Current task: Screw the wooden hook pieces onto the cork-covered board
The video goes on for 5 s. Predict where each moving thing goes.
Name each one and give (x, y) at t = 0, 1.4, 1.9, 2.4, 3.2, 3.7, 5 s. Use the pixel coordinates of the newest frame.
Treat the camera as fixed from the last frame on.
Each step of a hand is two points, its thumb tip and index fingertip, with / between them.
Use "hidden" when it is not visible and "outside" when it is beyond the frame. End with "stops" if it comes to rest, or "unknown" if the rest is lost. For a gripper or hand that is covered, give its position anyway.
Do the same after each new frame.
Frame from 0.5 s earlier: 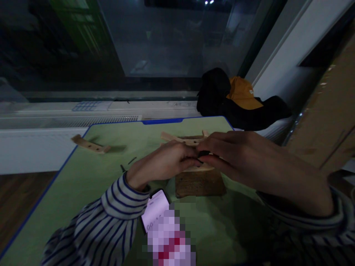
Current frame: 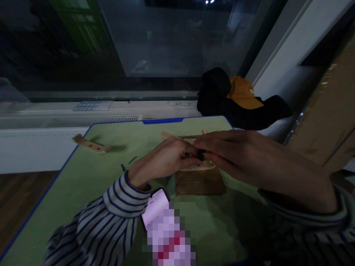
right hand: (207, 156)/(197, 152) (205, 156)/(192, 146) (207, 154)/(202, 153) (209, 155)/(200, 154) (208, 153)/(205, 154) (212, 158)/(204, 160) (209, 161)/(198, 159)

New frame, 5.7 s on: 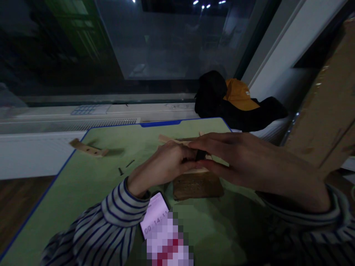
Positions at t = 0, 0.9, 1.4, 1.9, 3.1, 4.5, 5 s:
left hand: (205, 165)/(201, 167) (201, 164)/(204, 167) (204, 165)/(201, 167) (203, 166)/(199, 168) (201, 164)/(202, 168) (201, 166)/(209, 165) (200, 167)/(204, 168)
right hand: (203, 160)/(189, 151) (205, 157)/(195, 153) (205, 159)/(192, 155) (205, 158)/(196, 155) (205, 157)/(198, 152) (205, 155)/(202, 155) (204, 158)/(197, 157)

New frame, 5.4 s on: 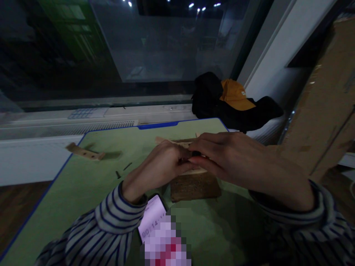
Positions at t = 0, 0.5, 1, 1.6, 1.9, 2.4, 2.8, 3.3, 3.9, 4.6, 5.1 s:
short black screwdriver: (196, 154) (197, 155) (197, 155) (195, 160) (198, 157) (197, 156) (199, 159) (197, 158) stops
left hand: (197, 165)/(192, 166) (196, 168)/(199, 167) (197, 167)/(204, 167) (199, 166)/(199, 167) (197, 166)/(202, 166) (196, 163)/(203, 165) (196, 167)/(200, 167) (196, 165)/(197, 168) (196, 166)/(204, 165) stops
right hand: (197, 160)/(190, 152) (197, 158)/(194, 154) (201, 158)/(194, 157) (202, 161)/(188, 157) (202, 160)/(200, 157) (206, 158)/(200, 156) (201, 161)/(189, 149) (199, 161)/(193, 157) (203, 157)/(205, 157) (200, 156)/(205, 160) (206, 160)/(199, 160)

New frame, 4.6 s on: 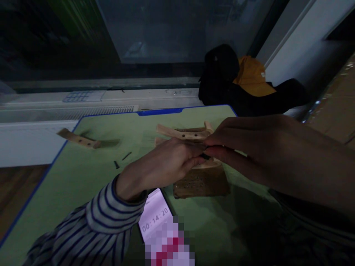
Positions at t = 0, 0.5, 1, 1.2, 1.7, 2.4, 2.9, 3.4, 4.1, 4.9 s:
short black screwdriver: (205, 156) (207, 155) (206, 157) (204, 153) (205, 155) (208, 158) (211, 155) (209, 149) (209, 157) (204, 149)
left hand: (203, 158)/(212, 159) (208, 160)/(211, 161) (191, 163)/(205, 159) (168, 157)/(177, 148) unknown
right hand: (214, 151)/(219, 155) (222, 157)/(212, 155) (216, 155)/(211, 155) (218, 156)/(201, 152) (228, 174)/(207, 143) (216, 158)/(212, 157) (214, 157)/(209, 150) (223, 156)/(207, 139) (226, 161)/(202, 146) (210, 147)/(204, 150)

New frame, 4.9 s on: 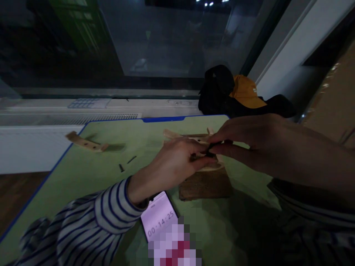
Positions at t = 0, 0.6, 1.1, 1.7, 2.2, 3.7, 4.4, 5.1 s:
left hand: (214, 160)/(217, 156) (214, 160)/(216, 162) (214, 162)/(214, 162) (213, 162)/(213, 164) (215, 164)/(213, 163) (213, 164)/(209, 164) (215, 163)/(214, 165) (211, 161)/(215, 162)
right hand: (217, 146)/(210, 150) (219, 146)/(216, 150) (221, 153)/(210, 152) (221, 157)/(201, 147) (215, 149)/(216, 152) (218, 157)/(214, 153) (216, 155)/(210, 150) (219, 151)/(212, 149)

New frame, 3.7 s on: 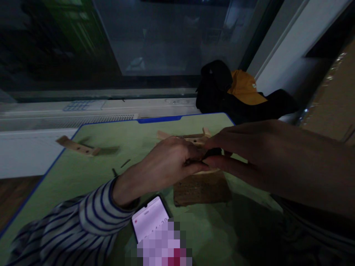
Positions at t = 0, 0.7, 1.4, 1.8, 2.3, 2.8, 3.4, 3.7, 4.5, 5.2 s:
short black screwdriver: (212, 154) (211, 153) (211, 151) (209, 158) (203, 155) (211, 159) (209, 155) (212, 152) (208, 157) (204, 159)
right hand: (212, 162)/(209, 157) (211, 160)/(204, 153) (214, 155)/(207, 152) (218, 157)/(217, 156) (219, 163)/(196, 147) (230, 167)/(215, 159) (218, 161)/(208, 156) (212, 159)/(215, 155) unknown

